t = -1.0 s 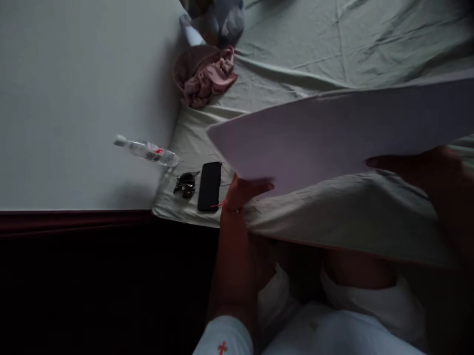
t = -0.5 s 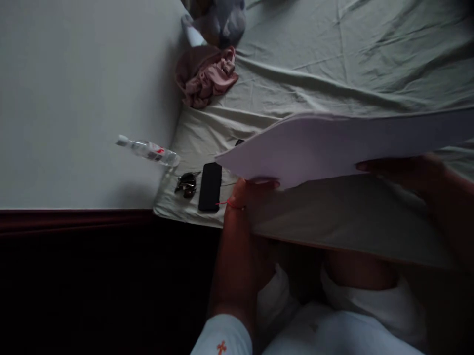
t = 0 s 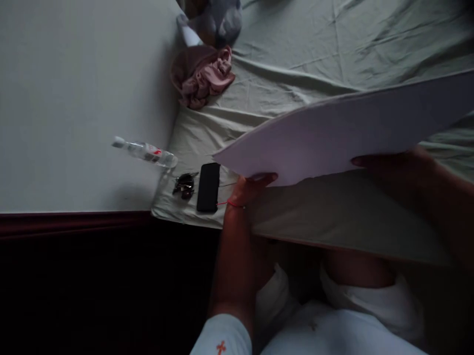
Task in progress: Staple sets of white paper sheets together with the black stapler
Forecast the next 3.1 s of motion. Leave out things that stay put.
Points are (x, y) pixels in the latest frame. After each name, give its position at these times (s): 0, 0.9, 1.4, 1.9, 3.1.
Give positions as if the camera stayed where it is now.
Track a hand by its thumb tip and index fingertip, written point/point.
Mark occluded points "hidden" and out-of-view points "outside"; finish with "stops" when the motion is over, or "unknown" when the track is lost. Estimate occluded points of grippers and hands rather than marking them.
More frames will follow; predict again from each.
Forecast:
stack of white paper sheets: (333, 133) (334, 132) (336, 132) (340, 126) (346, 127)
left hand: (274, 175)/(267, 168) (270, 165)/(266, 166) (264, 165)/(255, 159) (248, 161)/(247, 145) (257, 154)/(260, 146)
right hand: (350, 160)/(362, 144) (366, 147)/(371, 151) (366, 150)/(373, 151) (362, 149)/(370, 149) (364, 156)/(365, 158)

